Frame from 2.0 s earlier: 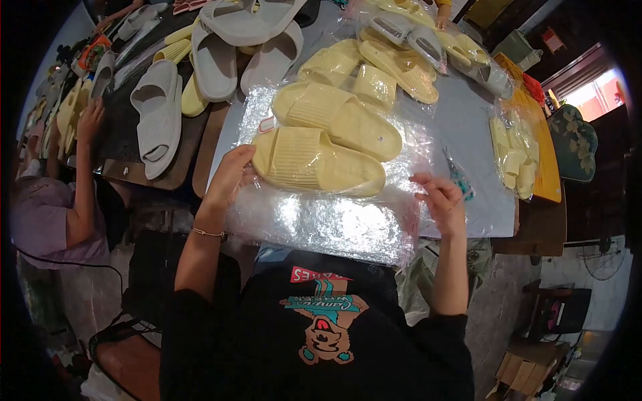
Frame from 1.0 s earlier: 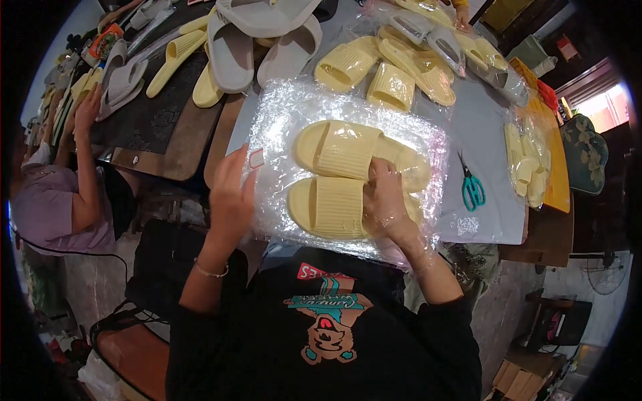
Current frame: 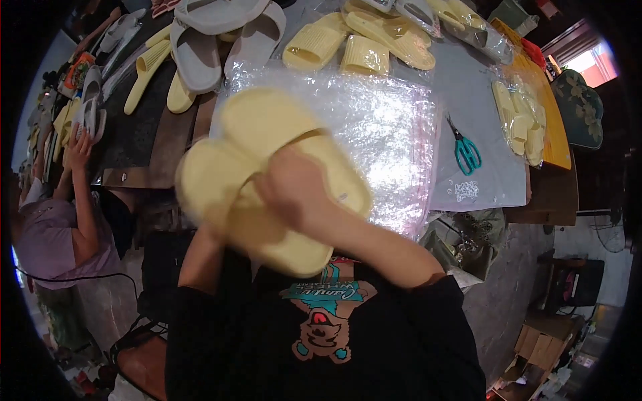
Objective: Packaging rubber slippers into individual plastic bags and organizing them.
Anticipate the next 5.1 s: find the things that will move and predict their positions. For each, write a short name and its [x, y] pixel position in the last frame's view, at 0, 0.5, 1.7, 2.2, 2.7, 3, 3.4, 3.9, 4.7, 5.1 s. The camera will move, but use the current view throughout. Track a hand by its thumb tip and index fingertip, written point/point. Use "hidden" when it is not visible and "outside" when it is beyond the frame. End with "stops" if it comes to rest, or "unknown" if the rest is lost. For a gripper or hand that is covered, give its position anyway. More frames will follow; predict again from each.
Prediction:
pair of yellow slippers: [271, 178] [366, 142] [357, 149] stops
small white size sticker: [342, 196] hidden [377, 200] [463, 194] hidden hidden hidden hidden hidden hidden
left hand: [285, 169]/[280, 130] [292, 170]/[283, 126] [363, 189]/[367, 158] [363, 191]/[367, 159] [362, 189]/[366, 157] [348, 201]/[346, 175] [236, 315]/[239, 315] [232, 324]/[235, 324] [230, 328]/[233, 326] [231, 321]/[233, 319]
right hand: [263, 178]/[271, 175] [371, 144]/[381, 156] [381, 202]/[384, 197] [465, 189]/[467, 193] [459, 156]/[467, 145] [463, 160]/[467, 150] stops

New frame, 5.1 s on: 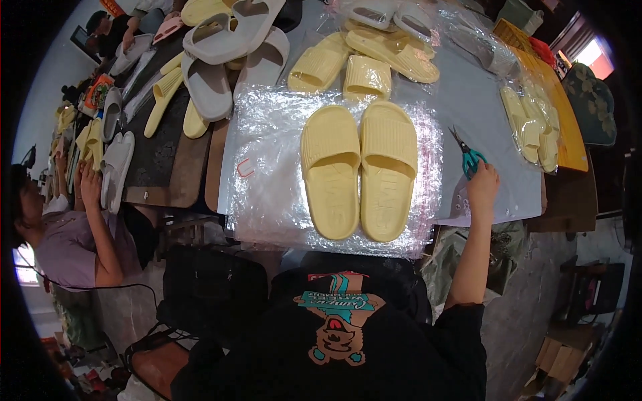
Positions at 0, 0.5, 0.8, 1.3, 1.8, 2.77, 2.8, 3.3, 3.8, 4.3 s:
pair of yellow slippers: [359, 168] [359, 168] [359, 163] [185, 128] [177, 165] stops
teal scissors: [469, 157] [469, 154] [467, 156] [474, 171] stops
green woven sack: [456, 263] [456, 263] [456, 263] [456, 263] [456, 263] [465, 261] [464, 263] [459, 267] [461, 275] [461, 275]
left hand: [246, 332]/[249, 331] [314, 220]/[321, 210] [381, 178]/[367, 155] [165, 147]/[168, 138] [232, 139]/[220, 118] [371, 186]/[373, 156] [371, 186]/[372, 155] unknown
right hand: [477, 175]/[480, 161] [478, 170]/[478, 166] [473, 171]/[473, 165] [368, 179]/[375, 152] [366, 182]/[376, 155] [429, 299]/[432, 301] [422, 303]/[424, 306] [435, 300]/[430, 307] [423, 295]/[431, 284] [435, 299]/[434, 301]

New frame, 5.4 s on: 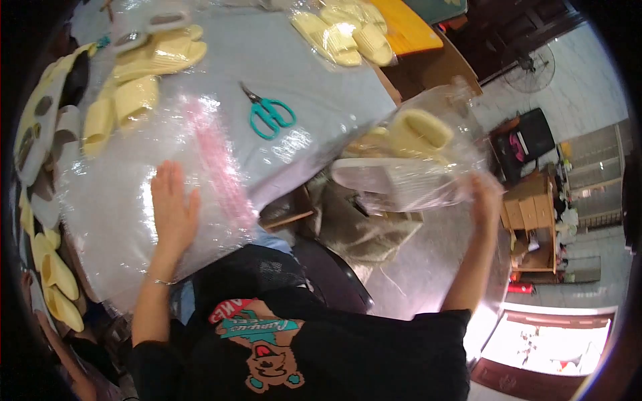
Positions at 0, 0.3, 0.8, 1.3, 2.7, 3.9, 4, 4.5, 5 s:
bagged grey slippers: [406, 170] [429, 49] [256, 88] [266, 92] stops
yellow slipper: hidden hidden hidden [347, 185] [357, 176] [128, 235] [119, 226] [142, 214] [132, 202]
yellow slipper with size sticker: hidden hidden hidden hidden [367, 193] [139, 200] [148, 199] [144, 196] [144, 196]
left hand: [193, 192]/[176, 164] [206, 186]/[184, 158] [200, 200]/[179, 169] [191, 195]/[175, 165] [181, 204]/[163, 171] [66, 253]/[81, 211] [71, 234]/[86, 203] [97, 215]/[109, 194] [88, 199]/[95, 187]
right hand: [473, 177]/[471, 178] outside [194, 36]/outside [353, 195]/[364, 194] [378, 200]/[382, 194] [124, 173]/[119, 170] [141, 174]/[133, 171] [231, 163]/[225, 146] [197, 160]/[195, 138]

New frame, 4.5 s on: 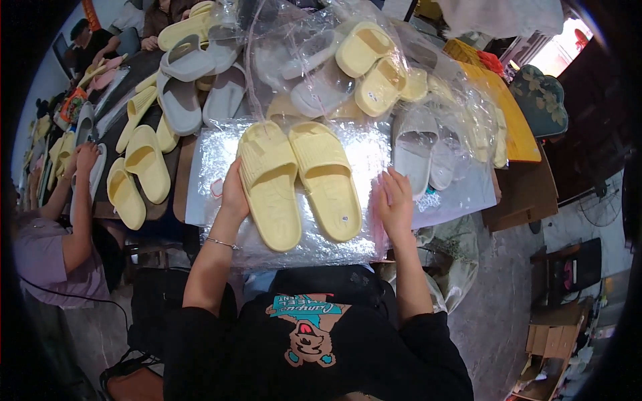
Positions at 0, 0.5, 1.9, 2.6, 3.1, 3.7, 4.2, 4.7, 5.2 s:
yellow slipper: [269, 183] [259, 169] [265, 171] [449, 152] [440, 113] stops
yellow slipper with size sticker: [325, 180] [325, 180] [318, 153] [479, 151] [459, 151] [455, 143] stops
clear plastic bag: hidden hidden [154, 132] [270, 141] [280, 159] [291, 143] [296, 186] [289, 190] [297, 185]
left hand: [239, 158]/[258, 151] [229, 141]/[238, 136] [143, 207]/[144, 189] [194, 174]/[203, 168] [207, 173]/[216, 165] [180, 162]/[185, 146] [208, 208]/[227, 198] [245, 196]/[244, 165] [267, 184]/[270, 155]
right hand: [382, 189]/[384, 175] [350, 172]/[355, 155] [300, 179]/[315, 169] [475, 152]/[474, 153] [455, 118]/[456, 131] [425, 132]/[424, 118] [400, 193]/[392, 181] [344, 237]/[345, 228] [351, 150]/[346, 151]

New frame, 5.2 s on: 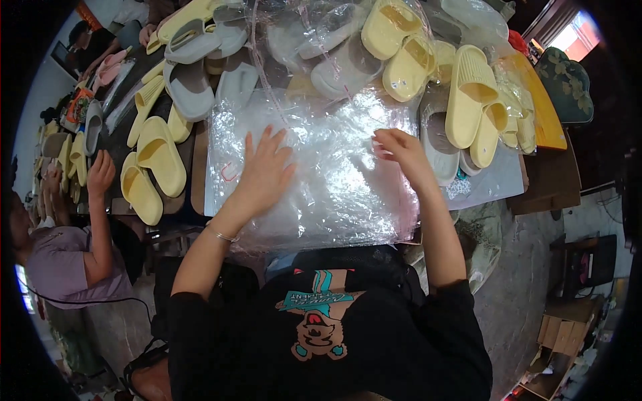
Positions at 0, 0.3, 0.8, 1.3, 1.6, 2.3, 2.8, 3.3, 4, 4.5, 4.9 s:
yellow slipper: [468, 95] [468, 95] [468, 95] [468, 95] [468, 95] [468, 95] [468, 95] [468, 95] [470, 98] [409, 130] [317, 157]
yellow slipper with size sticker: [488, 130] [488, 130] [488, 130] [488, 130] [488, 130] [488, 130] [488, 130] [488, 130] [490, 133] [445, 105] [372, 162]
left hand: [289, 172]/[291, 140] [318, 174]/[320, 137] [310, 164]/[311, 131] [267, 163]/[256, 130] [285, 195]/[280, 163] [244, 235]/[237, 229] [257, 193]/[243, 165] [274, 152]/[262, 125] [317, 185]/[305, 153] [310, 186]/[299, 154] [286, 167]/[279, 145]
right hand: [380, 135]/[374, 134] [413, 131]/[418, 117] [348, 138]/[362, 118] [361, 135]/[379, 125] [308, 174]/[315, 137] unknown

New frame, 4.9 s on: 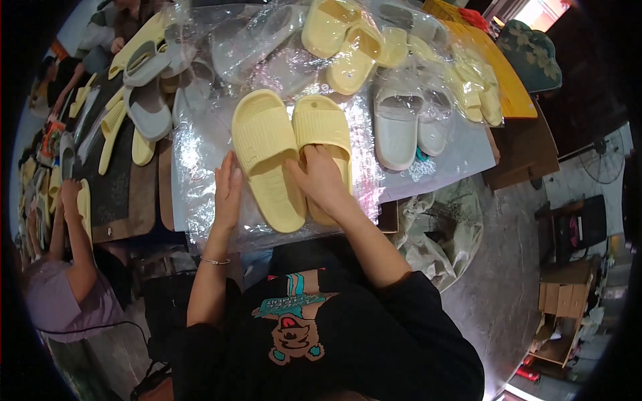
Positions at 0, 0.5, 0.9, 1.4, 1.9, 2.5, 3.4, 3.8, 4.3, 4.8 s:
teal scissors: [421, 154] [421, 154] [421, 154] [421, 154] [396, 146] [353, 219] [384, 187] [386, 166] [388, 143] [388, 143]
bagged grey slippers: [411, 120] [411, 119] [415, 104] [416, 92] stops
left hand: [243, 173]/[235, 153] [256, 180]/[238, 150] [277, 178]/[282, 148] [275, 185]/[280, 152] [301, 200]/[304, 177] [298, 192]/[297, 185] [292, 196]/[290, 191] [296, 209]/[295, 204] [303, 221]/[304, 214] [301, 216]/[311, 195]
right hand: [293, 161]/[304, 159] [402, 149]/[421, 145] [424, 129]/[430, 127] [421, 133]/[431, 127] [399, 166]/[405, 151] [345, 240]/[363, 224] [370, 200]/[381, 196] [348, 140]/[355, 133] [293, 103]/[307, 104] [454, 175]/[448, 180]

